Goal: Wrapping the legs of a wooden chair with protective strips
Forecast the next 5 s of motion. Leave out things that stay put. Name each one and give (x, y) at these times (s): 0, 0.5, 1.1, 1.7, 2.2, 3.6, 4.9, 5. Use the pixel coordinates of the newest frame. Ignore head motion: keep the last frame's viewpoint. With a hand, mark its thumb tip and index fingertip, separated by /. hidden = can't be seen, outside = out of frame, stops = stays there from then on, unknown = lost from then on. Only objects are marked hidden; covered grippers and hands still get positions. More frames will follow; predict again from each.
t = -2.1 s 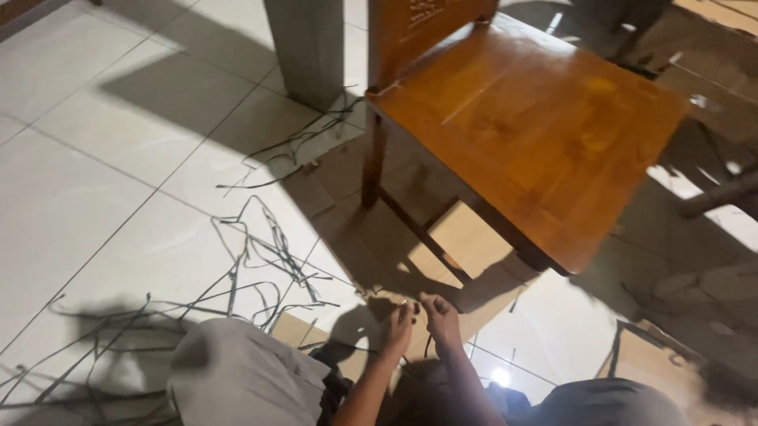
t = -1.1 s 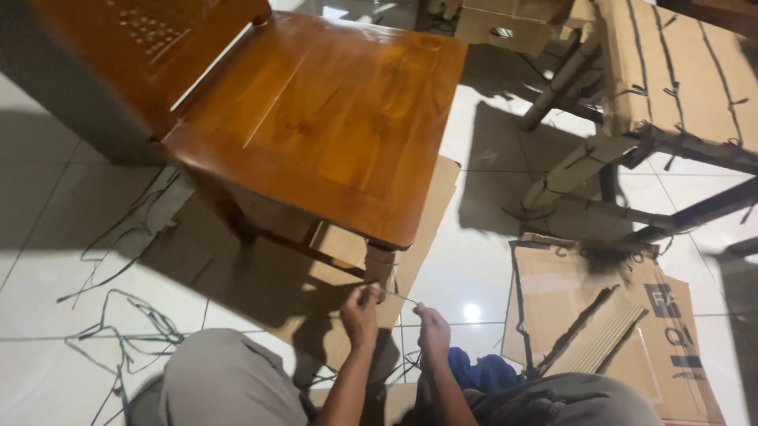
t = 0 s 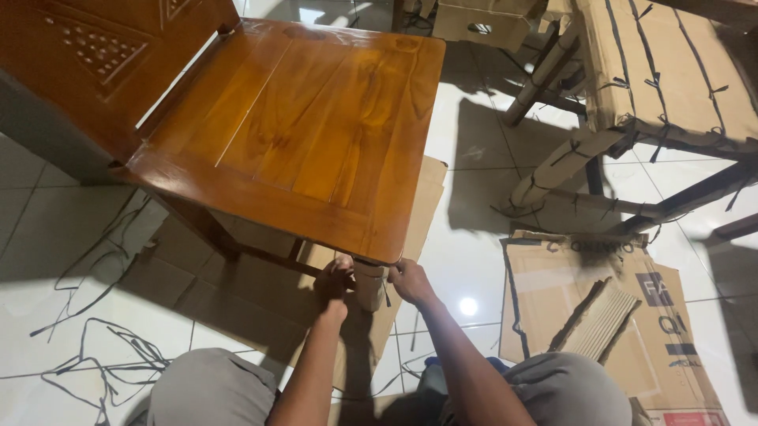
thin black tying cord: (371, 275) (374, 295) (375, 303) (373, 315) (377, 311) (378, 305) stops
left hand: (350, 260)/(346, 258) (347, 303)/(342, 301) (365, 302)/(369, 299) (372, 305)/(377, 305) (372, 309)/(375, 307) (375, 308)/(376, 306) (370, 299)/(370, 309) (361, 294)/(366, 302)
right hand: (392, 271)/(389, 277) (392, 280)/(388, 285) (381, 302)/(380, 302) (374, 319)/(374, 317) (380, 315)/(381, 319) (379, 311)/(377, 305) stops

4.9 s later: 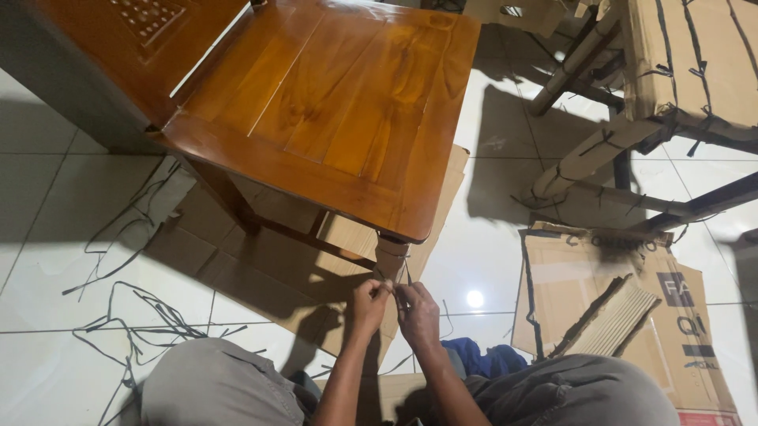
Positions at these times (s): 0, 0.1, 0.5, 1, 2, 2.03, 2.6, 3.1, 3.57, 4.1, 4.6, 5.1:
right hand: (397, 295)/(396, 290) (399, 296)/(396, 289) (396, 285)/(396, 289) (395, 289)/(396, 292) (414, 265)/(416, 276) (415, 264)/(416, 275) (418, 263)/(414, 259) (420, 257)/(415, 256) (409, 274)/(407, 277) (396, 286)/(395, 283) stops

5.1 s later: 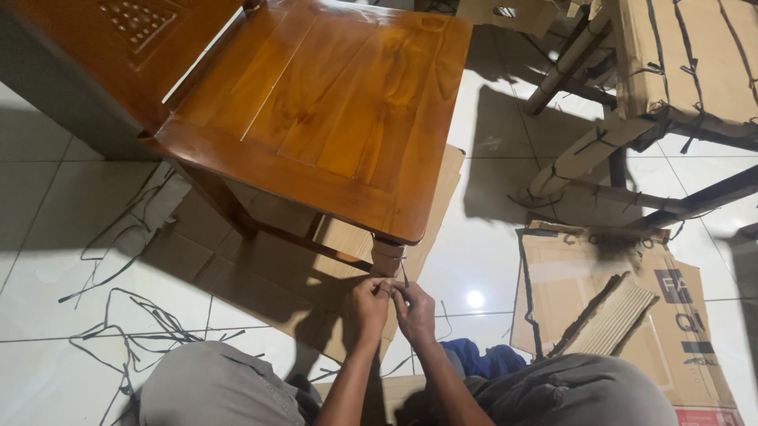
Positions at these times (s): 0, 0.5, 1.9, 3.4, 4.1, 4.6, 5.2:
thin black tying cord: (390, 284) (387, 285) (389, 283) (395, 282) (396, 284) (392, 285) (390, 304)
right hand: (392, 291)/(390, 286) (390, 291)/(389, 285) (387, 288)/(388, 283) (409, 284)/(408, 290) (406, 289)/(404, 293) (400, 294)/(399, 297) (392, 306)/(393, 314)

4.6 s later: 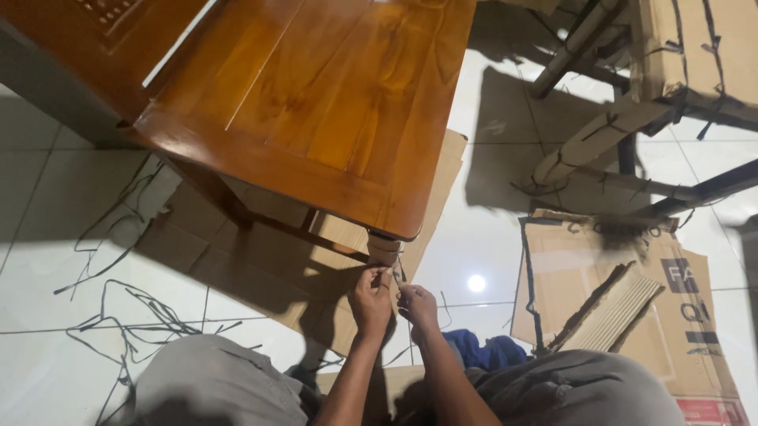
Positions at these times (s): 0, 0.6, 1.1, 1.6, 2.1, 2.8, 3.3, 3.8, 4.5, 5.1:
thin black tying cord: (393, 280) (390, 299) (387, 317) (402, 324) (401, 302) (399, 309) (423, 259) (388, 288) (386, 293) (385, 296)
left hand: (391, 274)/(386, 274) (391, 281)/(384, 284) (383, 295)/(381, 295) (386, 314)/(388, 312) (394, 306)/(395, 310) (386, 292)/(384, 289) (366, 274)/(362, 273) (370, 315)/(367, 308) (368, 302)/(362, 305) (372, 298)/(371, 298)
right hand: (401, 289)/(400, 292) (393, 301)/(393, 309) (395, 327)/(394, 327) (420, 329)/(420, 319) (411, 302)/(409, 298) (412, 315)/(408, 311) (455, 277)/(453, 282) (399, 260)/(406, 252) (391, 265)/(399, 270) (392, 294)/(393, 300)

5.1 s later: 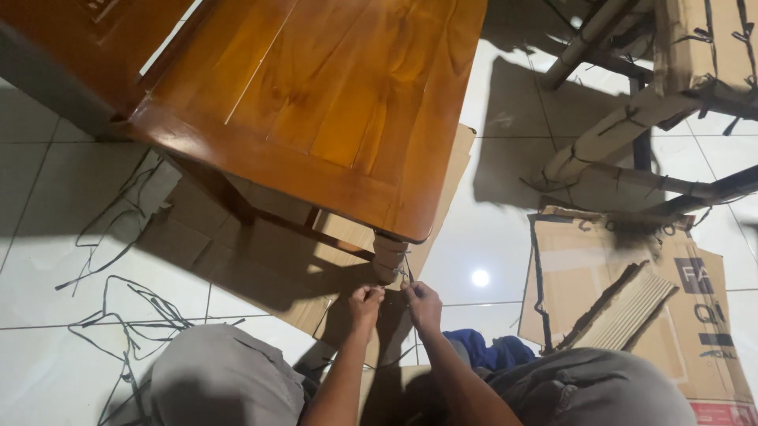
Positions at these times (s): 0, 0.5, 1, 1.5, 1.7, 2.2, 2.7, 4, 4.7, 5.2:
right hand: (401, 286)/(403, 292) (390, 311)/(388, 308) (397, 291)/(395, 287) (394, 292)/(395, 288) (399, 301)/(398, 296) (402, 305)/(402, 299) (397, 306)/(397, 292) (396, 293)/(397, 293) (394, 298)/(394, 294) (408, 291)/(407, 290)

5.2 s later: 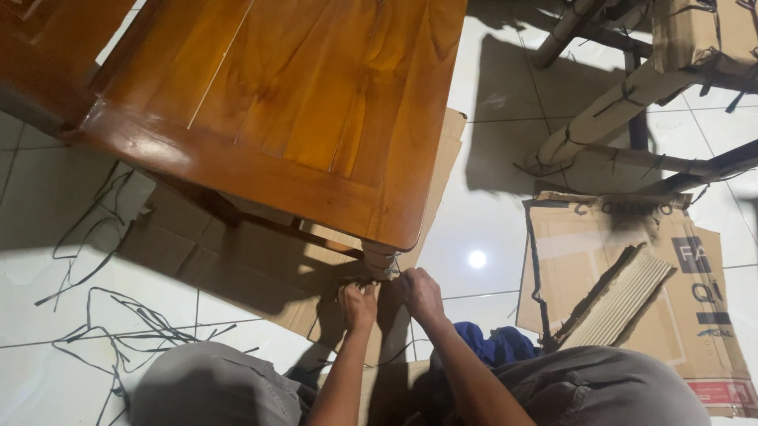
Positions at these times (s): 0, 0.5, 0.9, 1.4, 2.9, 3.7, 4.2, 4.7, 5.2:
left hand: (367, 288)/(366, 290) (371, 289)/(374, 292) (387, 295)/(392, 298) (364, 284)/(367, 288) (385, 279)/(384, 284) stops
right hand: (404, 283)/(403, 282) (407, 280)/(409, 276) (406, 283)/(409, 280) (407, 276)/(409, 273) (391, 286)/(389, 280) stops

